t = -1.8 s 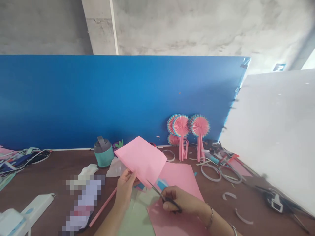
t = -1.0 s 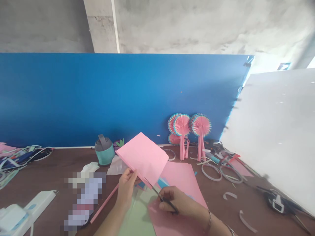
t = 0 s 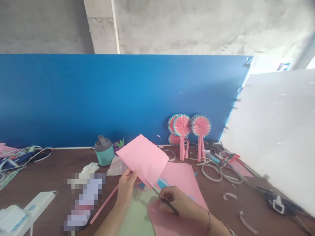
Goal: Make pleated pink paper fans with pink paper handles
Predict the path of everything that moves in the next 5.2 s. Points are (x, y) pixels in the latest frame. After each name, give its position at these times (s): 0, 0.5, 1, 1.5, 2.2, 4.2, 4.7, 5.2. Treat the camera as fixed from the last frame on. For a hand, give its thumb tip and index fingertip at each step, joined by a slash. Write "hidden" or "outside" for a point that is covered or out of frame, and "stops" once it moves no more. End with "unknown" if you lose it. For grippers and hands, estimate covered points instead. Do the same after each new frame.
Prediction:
pink paper sheet: (143, 160) (143, 161) (145, 163) (147, 166) (149, 167) (154, 170) (158, 170) (158, 172)
black-handled scissors: (161, 197) (160, 197) (160, 197) (160, 199) (160, 199) (164, 203) (166, 205) hidden
left hand: (139, 170)/(139, 167) (141, 170)/(141, 169) (141, 171)/(141, 169) (138, 170)/(141, 172) (140, 171)/(142, 173) (141, 171)/(142, 173) (141, 173)/(144, 175) (139, 170)/(140, 170)
right hand: (160, 209)/(161, 206) (159, 210)/(160, 206) (159, 211)/(160, 206) (160, 211)/(159, 207) (160, 211)/(158, 207) (163, 208)/(163, 205) (163, 208)/(161, 196) unknown

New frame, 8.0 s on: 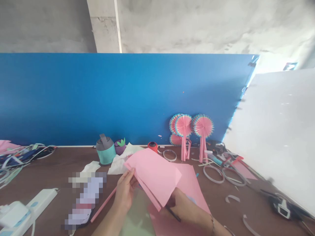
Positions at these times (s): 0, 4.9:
pink paper sheet: (155, 175) (178, 188)
narrow pink paper handle strip: (148, 191) (168, 207)
left hand: (136, 170)/(136, 168) (146, 173)/(144, 183)

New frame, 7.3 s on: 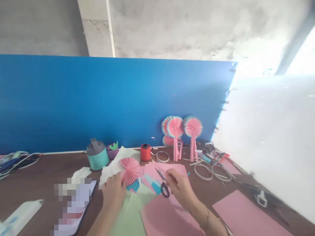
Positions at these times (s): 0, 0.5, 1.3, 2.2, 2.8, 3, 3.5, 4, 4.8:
pink paper sheet: (249, 217) (255, 221) (179, 177) stops
pleated pink paper fan with handle: (129, 170) (130, 170) (146, 179) (144, 175) (142, 173) (141, 172) (138, 176) (139, 177) (140, 179)
narrow pink paper handle strip: (170, 177) (210, 203) hidden (156, 184) (163, 174) (164, 174) (166, 178) (166, 179) (167, 180)
left hand: (123, 180)/(121, 173) (128, 180)/(125, 175) (129, 176)/(138, 172) unknown
right hand: (173, 173)/(173, 179) (229, 221)/(223, 222) unknown

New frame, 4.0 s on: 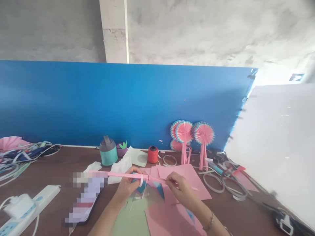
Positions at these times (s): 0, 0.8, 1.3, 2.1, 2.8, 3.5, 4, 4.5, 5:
pleated pink paper fan with handle: (146, 178) (147, 179) (148, 180) (148, 180) (148, 180) (149, 182) (151, 185) (154, 188) (154, 190)
narrow pink paper handle strip: (172, 184) (173, 184) (173, 184) (173, 184) (173, 186) (172, 189) (172, 194) (172, 197) (170, 197)
left hand: (142, 179)/(141, 177) (144, 181)/(142, 179) (144, 181)/(142, 179) (144, 181)/(144, 180) (145, 182)/(143, 180) (146, 183)/(144, 182) (149, 186)/(146, 184) (150, 190)/(149, 188) (153, 191)/(151, 190)
right hand: (169, 181)/(169, 187) (169, 182)/(169, 185) (169, 181)/(166, 182) (169, 182)/(166, 182) (169, 184)/(167, 184) (167, 187)/(167, 187) (164, 189)/(166, 194) (161, 199)/(164, 195) (159, 193)/(164, 199)

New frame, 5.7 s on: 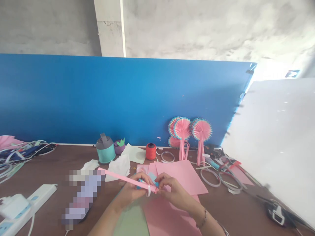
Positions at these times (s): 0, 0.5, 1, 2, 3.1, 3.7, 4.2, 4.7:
pleated pink paper fan with handle: (152, 188) (149, 181) (149, 180) (146, 206) (143, 167) (135, 165) (144, 157) (160, 155)
narrow pink paper handle strip: (180, 199) (191, 204) (186, 193) (159, 184) (161, 177) (152, 181) (153, 199) hidden
left hand: (152, 190)/(150, 187) (152, 184)/(152, 182) (150, 177)/(148, 178) (144, 176)/(146, 176) unknown
right hand: (156, 190)/(160, 195) (157, 185)/(154, 187) (158, 185)/(151, 184) (164, 180)/(157, 179) (162, 182)/(156, 182) (154, 192)/(149, 191) (155, 165)/(151, 167) (162, 157)/(159, 161)

